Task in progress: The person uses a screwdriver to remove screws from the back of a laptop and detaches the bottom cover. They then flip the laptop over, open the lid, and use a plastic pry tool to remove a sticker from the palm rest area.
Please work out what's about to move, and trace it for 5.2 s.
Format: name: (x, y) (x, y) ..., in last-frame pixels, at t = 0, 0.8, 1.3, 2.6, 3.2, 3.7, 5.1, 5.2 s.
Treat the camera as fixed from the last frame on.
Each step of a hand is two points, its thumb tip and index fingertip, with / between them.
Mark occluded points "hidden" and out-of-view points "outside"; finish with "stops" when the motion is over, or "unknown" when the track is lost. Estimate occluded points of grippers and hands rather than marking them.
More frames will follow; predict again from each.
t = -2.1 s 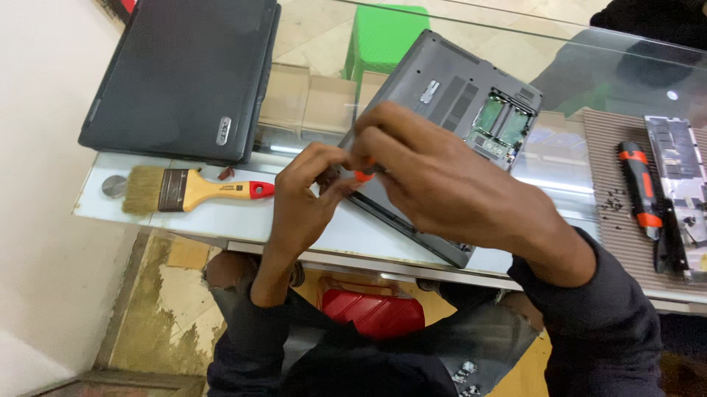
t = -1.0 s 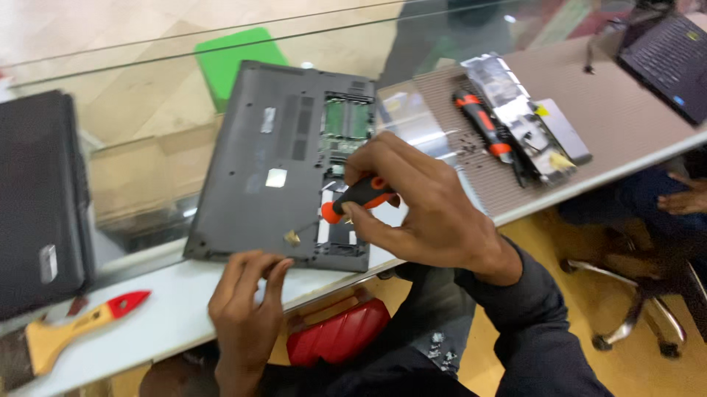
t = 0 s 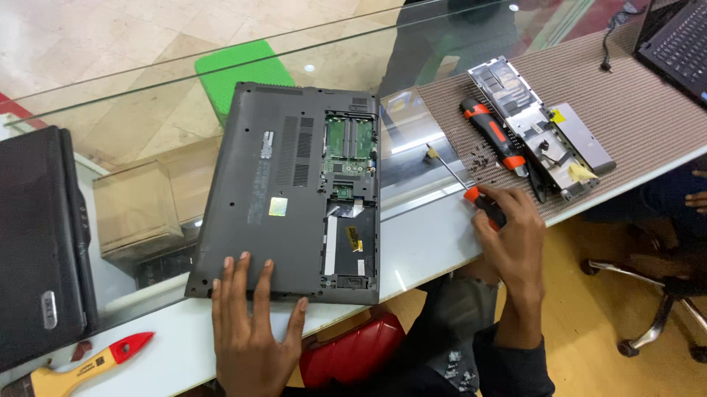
grey Acer laptop with silver keyboard deck: (293, 193) (293, 193) (295, 199) (311, 239) (309, 227) (311, 228) (322, 226) (319, 225)
left hand: (304, 302)/(270, 267) (371, 311)/(365, 283) (368, 315)/(363, 290) (362, 364)/(377, 335) outside/(292, 374) outside/(241, 380) (229, 390)/(174, 371) (225, 393)/(171, 374)
right hand: (484, 217)/(480, 193) (482, 233)/(485, 226) (431, 250)/(435, 272) (372, 270)/(367, 257) (370, 261)/(386, 263) (373, 262)/(382, 260) (388, 282)/(393, 264) (385, 283)/(388, 263)

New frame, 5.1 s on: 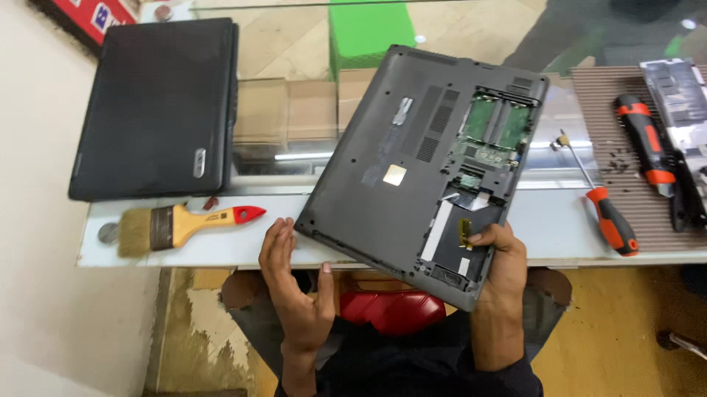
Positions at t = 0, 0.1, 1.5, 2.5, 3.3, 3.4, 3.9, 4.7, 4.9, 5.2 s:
grey Acer laptop with silver keyboard deck: (425, 171) (424, 170) (429, 168) (424, 174) (486, 113) (490, 103) (455, 86) (392, 160) (400, 171) (397, 173)
left hand: (322, 269)/(288, 234) (318, 269)/(286, 235) (310, 235)/(299, 218) (314, 238)/(315, 204) (336, 244)/(332, 222) (334, 244)/(331, 222) (335, 243)/(331, 220) (345, 250)/(359, 218) (358, 259)/(366, 245) (362, 259)/(365, 245)
right hand: (475, 244)/(484, 230) (472, 243)/(480, 226) (483, 209)/(480, 195) (486, 214)/(479, 197) (519, 77)/(619, 67) (515, 62)/(597, 74) (474, 84)/(444, 39) (455, 240)/(408, 221) (413, 291)/(391, 231) (415, 283)/(398, 225)

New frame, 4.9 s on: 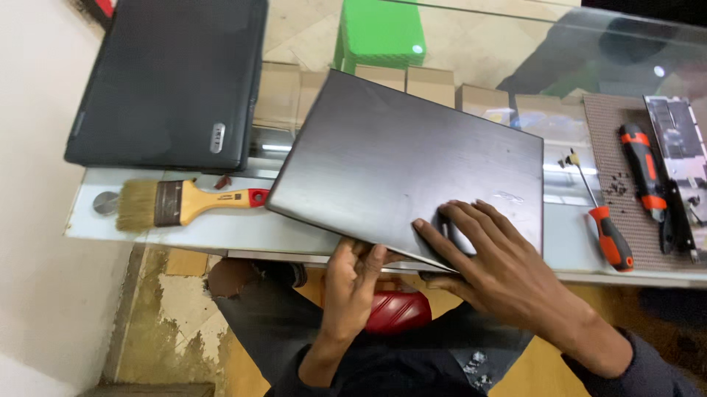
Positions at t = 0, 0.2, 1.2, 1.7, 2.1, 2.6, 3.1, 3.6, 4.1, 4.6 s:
grey Acer laptop with silver keyboard deck: (418, 171) (414, 172) (416, 160) (430, 152) (430, 155) stops
orange and black utility knife: (643, 171) (643, 171) (643, 171) (643, 171) (643, 171) (643, 171) (643, 171) (643, 171) outside (634, 168)
left hand: (382, 253)/(382, 241) (382, 254)/(380, 241) (397, 250)/(380, 267) (398, 257)/(406, 256) (417, 295)/(426, 265) (478, 279)/(488, 261) (487, 269)/(514, 213) (494, 270)/(520, 216) (491, 272)/(512, 218) (494, 277)/(520, 218)

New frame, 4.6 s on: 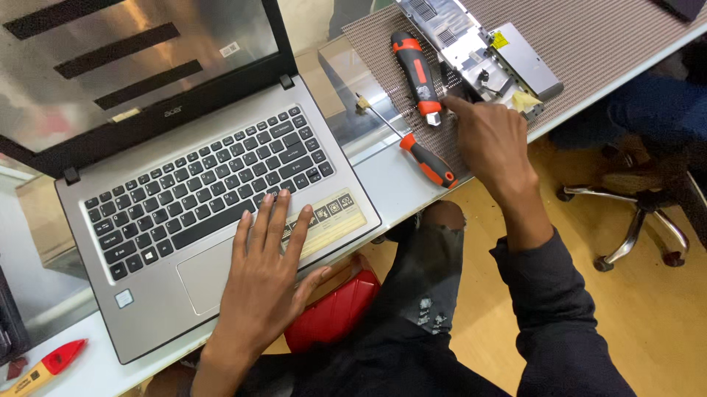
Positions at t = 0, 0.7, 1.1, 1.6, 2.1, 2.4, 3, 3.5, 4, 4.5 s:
thin flat silver pry tool: (444, 75) (440, 76) (440, 72) (442, 74) (445, 82) (500, 113) (421, 256) (386, 222) hidden hidden
left hand: (331, 275)/(310, 211) (334, 270)/(305, 210) (333, 270)/(305, 211) (332, 269)/(304, 211) (330, 269)/(302, 212) (311, 263)/(285, 224) (398, 300)/(387, 286) (358, 247)/(353, 192) (358, 248)/(354, 193) (356, 250)/(347, 200)
right hand: (472, 116)/(448, 103) (453, 128)/(460, 107) (455, 114)/(462, 107) (466, 108)/(473, 114) (480, 105)/(480, 124) (542, 124)/(558, 135) (417, 264)/(407, 267) (406, 216)/(397, 216) (409, 226)/(403, 218) (409, 224)/(397, 215)

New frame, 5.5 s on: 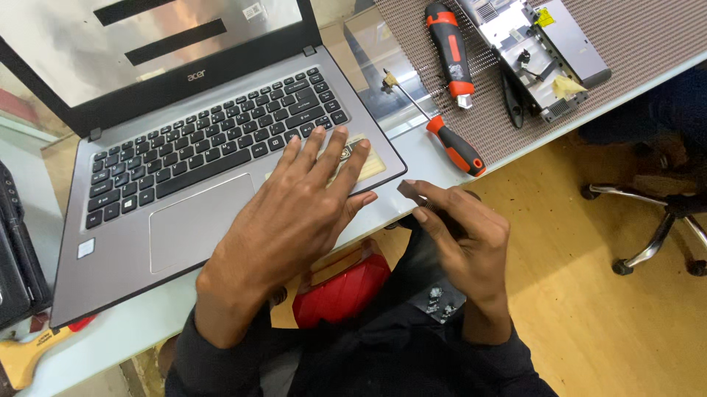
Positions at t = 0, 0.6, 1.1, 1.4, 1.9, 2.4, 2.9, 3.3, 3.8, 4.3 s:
grey Acer laptop with silver keyboard deck: (221, 154) (228, 164) (230, 165) stops
thin flat silver pry tool: (411, 193) (408, 210) (412, 210) (412, 213) (400, 204) (368, 220) (393, 219) (400, 217) (395, 219) (394, 221)
left hand: (372, 210)/(366, 151) (378, 227)/(370, 172) (379, 227)/(371, 173) (375, 231)/(372, 181) (377, 229)/(368, 183) (311, 271)/(302, 239) (366, 242)/(336, 201) (384, 224)/(365, 181) stops
right hand: (413, 212)/(410, 193) (413, 227)/(411, 209) (414, 226)/(412, 209) (415, 228)/(412, 215) (424, 217)/(399, 204) (373, 227)/(370, 217) (405, 224)/(399, 219) (409, 220)/(407, 216) (400, 222)/(399, 221) (398, 222)/(396, 222)

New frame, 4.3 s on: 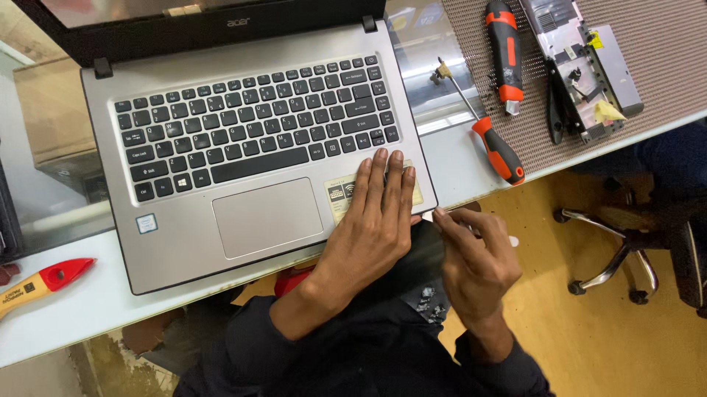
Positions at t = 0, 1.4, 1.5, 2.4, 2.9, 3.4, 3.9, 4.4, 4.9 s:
thin flat silver pry tool: (435, 218) (470, 240) (471, 242) (470, 234) (437, 223) (434, 222) (436, 225) (435, 226) (478, 248)
left hand: (419, 218)/(414, 173) (416, 212)/(438, 204) (416, 212)/(439, 204) (421, 204)/(437, 210) (417, 206)/(438, 210) (449, 195)/(436, 207) (459, 200)/(433, 213) (472, 195)/(438, 216) (479, 191)/(440, 217)
right hand: (438, 221)/(438, 221) (434, 235)/(437, 243) (433, 236)/(438, 246) (440, 233)/(441, 240) (438, 237)/(438, 247) (438, 239)/(434, 244) (435, 235)/(431, 242) (435, 240)/(437, 256) (444, 232)/(443, 238)

